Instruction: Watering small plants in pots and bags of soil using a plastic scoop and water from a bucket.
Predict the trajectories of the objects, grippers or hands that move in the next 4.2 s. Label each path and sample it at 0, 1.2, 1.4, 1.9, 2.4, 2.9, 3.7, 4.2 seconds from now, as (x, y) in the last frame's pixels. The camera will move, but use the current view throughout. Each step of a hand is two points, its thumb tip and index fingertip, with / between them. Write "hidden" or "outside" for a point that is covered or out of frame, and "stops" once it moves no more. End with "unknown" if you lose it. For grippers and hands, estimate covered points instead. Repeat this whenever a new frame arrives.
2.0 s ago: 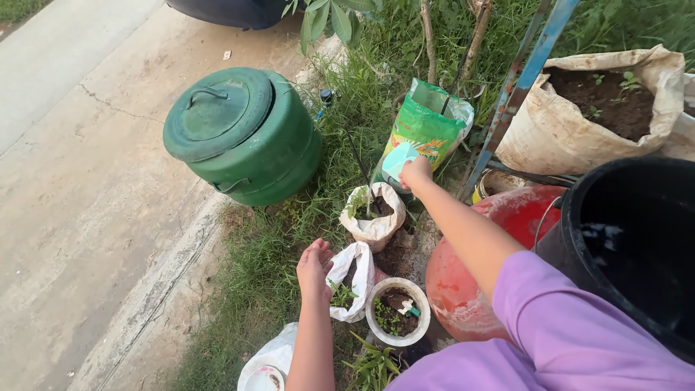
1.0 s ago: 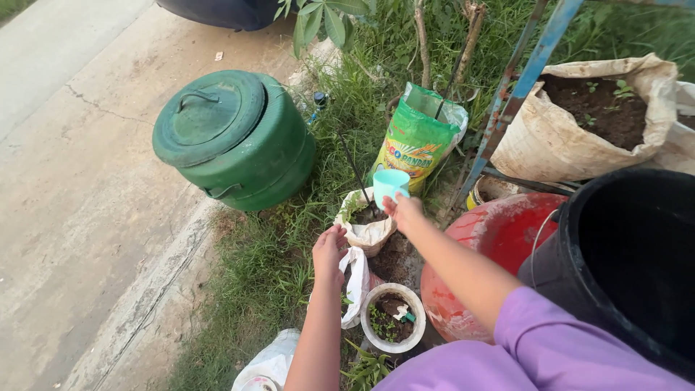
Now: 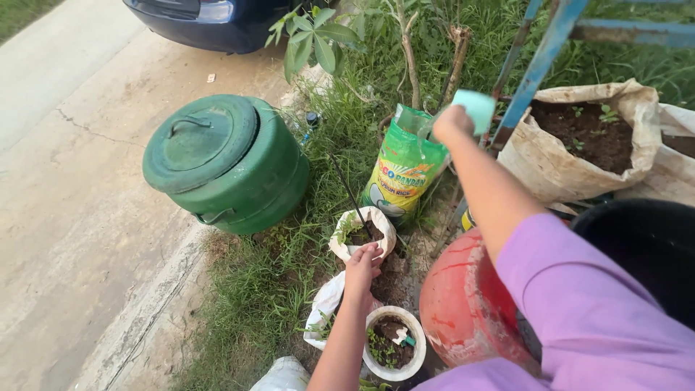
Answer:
mint green plastic water scoop: (472, 112) (542, 216) (635, 230) (560, 255) (533, 262) (576, 227) (413, 290) (382, 328)
left hand: (371, 248)/(377, 245) (426, 254)/(432, 244) (452, 255)/(457, 245) (510, 260)/(492, 236) (523, 266)/(500, 238) (512, 258)/(492, 235) (360, 274)/(362, 272) (337, 320)/(342, 316)
right hand: (449, 116)/(459, 113) (650, 263)/(615, 259) outside (582, 252)/(594, 270) (549, 252)/(549, 263) (685, 242)/(660, 252) (481, 318)/(466, 319) (460, 359)/(444, 360)

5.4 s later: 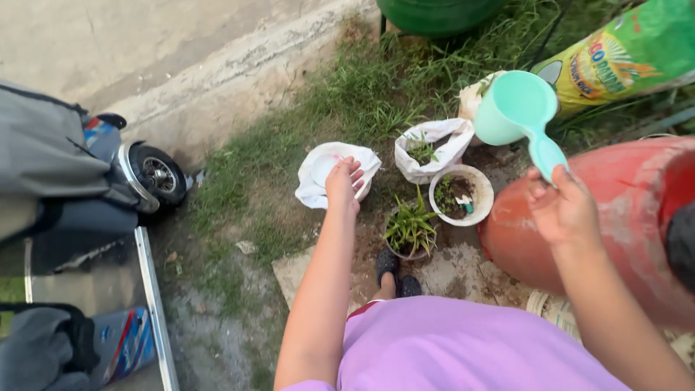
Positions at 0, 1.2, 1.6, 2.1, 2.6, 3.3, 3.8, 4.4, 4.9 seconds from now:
mint green plastic water scoop: (521, 115) (460, 117) (476, 90) outside (579, 33) outside (560, 40) outside outside
left hand: (351, 161)/(354, 161) (401, 96)/(406, 98) (466, 71)/(467, 72) (500, 45)/(505, 48) (490, 52)/(494, 55) (465, 64)/(470, 67) (475, 58)/(480, 62) (472, 55)/(474, 60) (597, 103)/(602, 108)
right hand: (561, 169)/(547, 163) (466, 153)/(460, 147) (484, 110)/(477, 109) outside (591, 63)/(577, 63) outside (572, 53)/(557, 59) outside outside

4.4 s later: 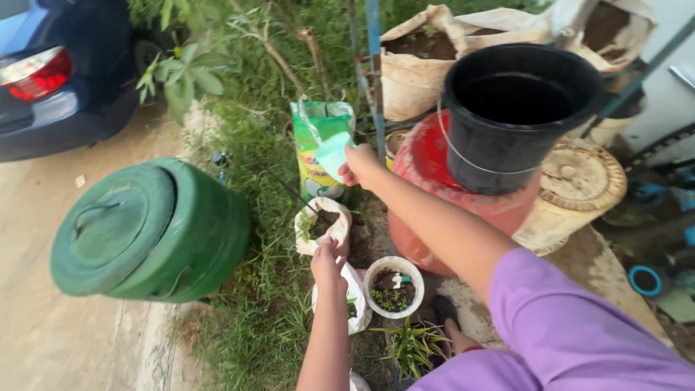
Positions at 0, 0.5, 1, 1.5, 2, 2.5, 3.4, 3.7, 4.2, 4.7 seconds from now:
mint green plastic water scoop: (336, 155) (525, 98) (495, 174) (477, 170) (491, 108) (350, 239) (283, 142) (302, 219) (298, 224) (305, 183)
left hand: (328, 241)/(330, 237) (416, 190)/(419, 187) (442, 162)/(436, 159) (442, 162)/(434, 160) (425, 168)/(422, 164) (327, 258)/(323, 256) (294, 305)/(292, 299) (295, 300)/(294, 295) stops
right hand: (347, 149)/(342, 158) (575, 75)/(564, 90) (497, 157)/(501, 164) (503, 142)/(504, 153) (582, 94)/(573, 111) (391, 249)/(381, 254) (299, 145)/(296, 150) (328, 221)/(321, 229) (317, 205)/(315, 208) (324, 190)/(319, 199)

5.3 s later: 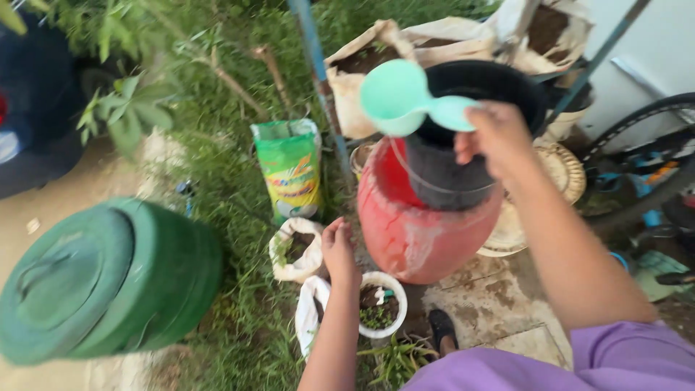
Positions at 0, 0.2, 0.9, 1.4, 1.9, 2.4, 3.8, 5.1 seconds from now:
mint green plastic water scoop: (407, 101) (462, 101) (430, 181) (439, 160) (411, 120) (326, 291) (317, 317) (304, 250)
left hand: (343, 227)/(341, 222) (382, 189)/(382, 185) (394, 161)/(382, 156) (398, 158)/(389, 154) (368, 175)/(368, 170) (276, 319)/(273, 316) (290, 323)/(290, 317) (293, 317)/(293, 311)
right hand: (469, 109)/(456, 119) (491, 100)/(490, 111) (429, 164)/(431, 170) (482, 127)/(484, 141) (480, 129)/(467, 139) (361, 293)/(360, 299) (327, 294)/(326, 300) (319, 227)/(316, 237)

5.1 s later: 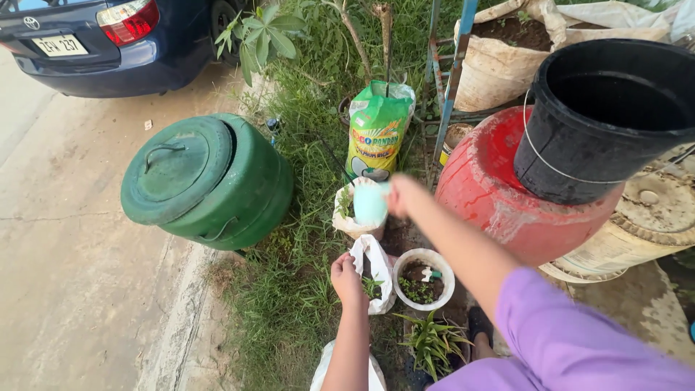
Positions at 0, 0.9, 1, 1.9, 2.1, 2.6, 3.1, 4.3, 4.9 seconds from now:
mint green plastic water scoop: (371, 202) (464, 165) (510, 135) (539, 134) (535, 142) (526, 152) (585, 78) outside outside
left hand: (349, 257)/(349, 253) (423, 214)/(425, 209) (442, 201)/(444, 196) (491, 122)/(485, 128) (486, 125)/(480, 128) (486, 124)/(480, 129) (508, 110)/(483, 105) outside outside
right hand: (392, 185)/(386, 193) (514, 190)/(498, 195) (578, 167)/(558, 169) (552, 121)/(551, 122) (549, 125)/(547, 127) (551, 136)/(557, 145) (658, 81)/(642, 100) outside outside

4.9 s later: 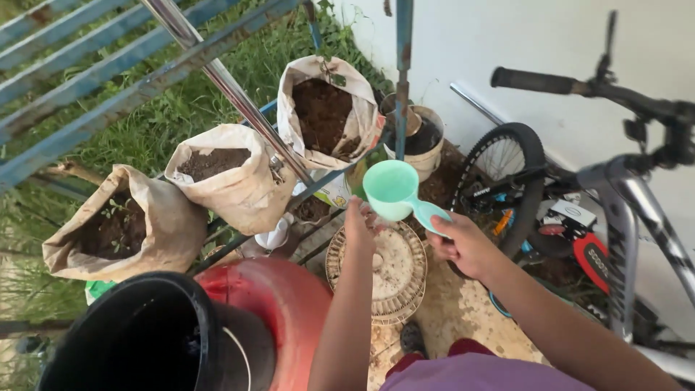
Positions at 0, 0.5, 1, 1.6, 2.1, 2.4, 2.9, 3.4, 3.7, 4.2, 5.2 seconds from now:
mint green plastic water scoop: (399, 194) (394, 158) (387, 128) (361, 91) (346, 85) (358, 88) (360, 72) (369, 91) (349, 77) (378, 95) (301, 177)
left hand: (354, 198)/(361, 199) (351, 178)/(349, 183) (349, 165)/(352, 172) (341, 155)/(349, 167) (334, 127)/(331, 131) (324, 116)/(327, 121) (336, 124)/(337, 127) (339, 126)/(340, 127) (334, 117)/(335, 116) (338, 135)/(336, 133) (293, 213)/(290, 212)
right hand: (434, 220)/(428, 225) (429, 175)/(420, 181) (419, 136)/(415, 147) (381, 101)/(377, 108) (363, 91)/(362, 95) (380, 85)/(378, 95) (376, 63)/(373, 72) (380, 75)/(376, 75) (361, 60)/(356, 58) (384, 73)/(381, 73) (336, 152)/(319, 147)

